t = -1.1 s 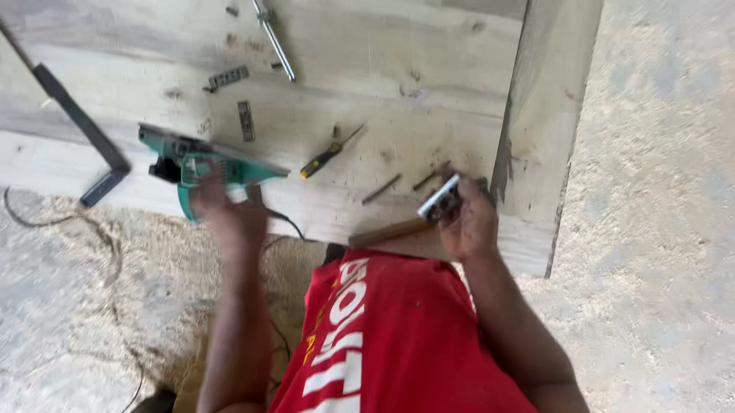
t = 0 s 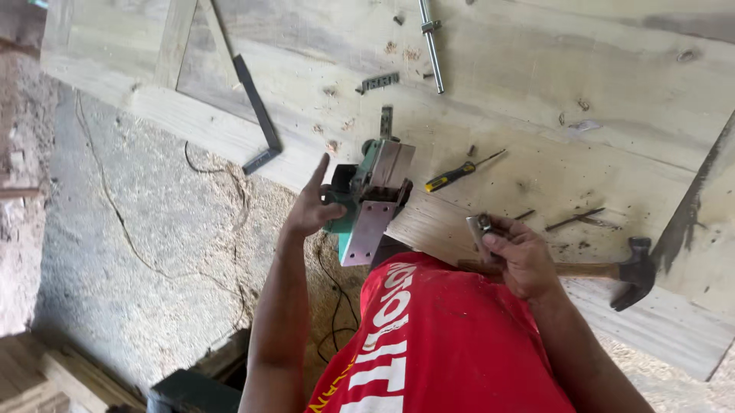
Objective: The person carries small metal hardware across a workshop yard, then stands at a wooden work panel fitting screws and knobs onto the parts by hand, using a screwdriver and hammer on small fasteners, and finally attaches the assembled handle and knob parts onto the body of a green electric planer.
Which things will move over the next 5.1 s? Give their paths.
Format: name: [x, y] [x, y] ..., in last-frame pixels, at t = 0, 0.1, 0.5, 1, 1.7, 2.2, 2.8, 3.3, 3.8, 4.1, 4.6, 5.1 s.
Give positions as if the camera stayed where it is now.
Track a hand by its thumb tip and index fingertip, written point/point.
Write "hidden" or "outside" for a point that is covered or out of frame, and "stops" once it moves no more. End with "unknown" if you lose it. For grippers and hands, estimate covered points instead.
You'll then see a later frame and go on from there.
green electric planer: [367, 204] [362, 203] [338, 183] [325, 176] [358, 163] [335, 165] [333, 150] [333, 150] [333, 150] [333, 150] [333, 150] [343, 160]
three-hole metal blade clamp: [480, 235] [473, 228] [374, 181] [396, 179] [386, 174] [376, 172] [435, 192] [464, 195] [447, 186] [439, 191] [429, 200] [426, 198]
left hand: [332, 212]/[320, 159] [323, 208]/[325, 155] [296, 179]/[324, 148] [297, 163]/[323, 152] [326, 147]/[337, 145] [310, 154]/[316, 157] [412, 142]/[412, 147] [461, 153]/[468, 152] [429, 172]/[435, 172] [422, 174]/[428, 175] [415, 174]/[420, 179] [353, 149]/[348, 124]
right hand: [488, 237]/[483, 218] [480, 227]/[474, 212] [382, 186]/[387, 171] [405, 180]/[405, 171] [408, 186]/[411, 168] [399, 178]/[399, 172] [449, 205]/[453, 199] [477, 214]/[484, 209] [458, 207]/[464, 205] [448, 211]/[454, 207] [447, 213]/[449, 210] [437, 207]/[441, 197]

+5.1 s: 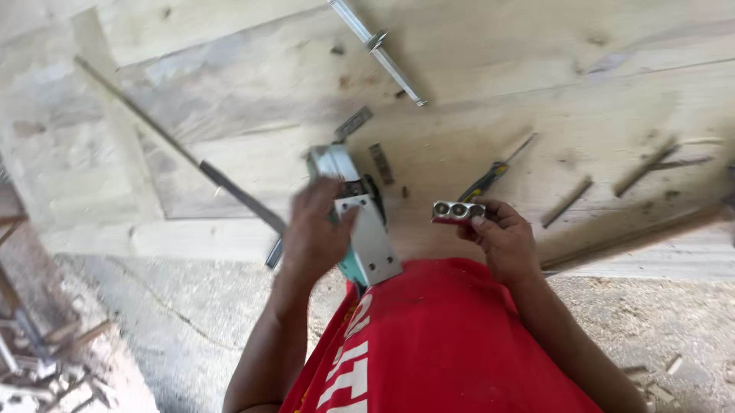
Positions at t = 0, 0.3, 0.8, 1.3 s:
green electric planer: [354, 216] [354, 216] [364, 228] [356, 244]
three-hole metal blade clamp: [458, 212] [384, 198] [357, 214] [341, 234]
left hand: [362, 213]/[342, 186] [344, 225]/[303, 196] [325, 263]/[323, 205] [327, 251]/[319, 237]
right hand: [476, 217]/[473, 202] [404, 196]/[398, 196] [373, 202]/[372, 200] [349, 237]/[353, 224]

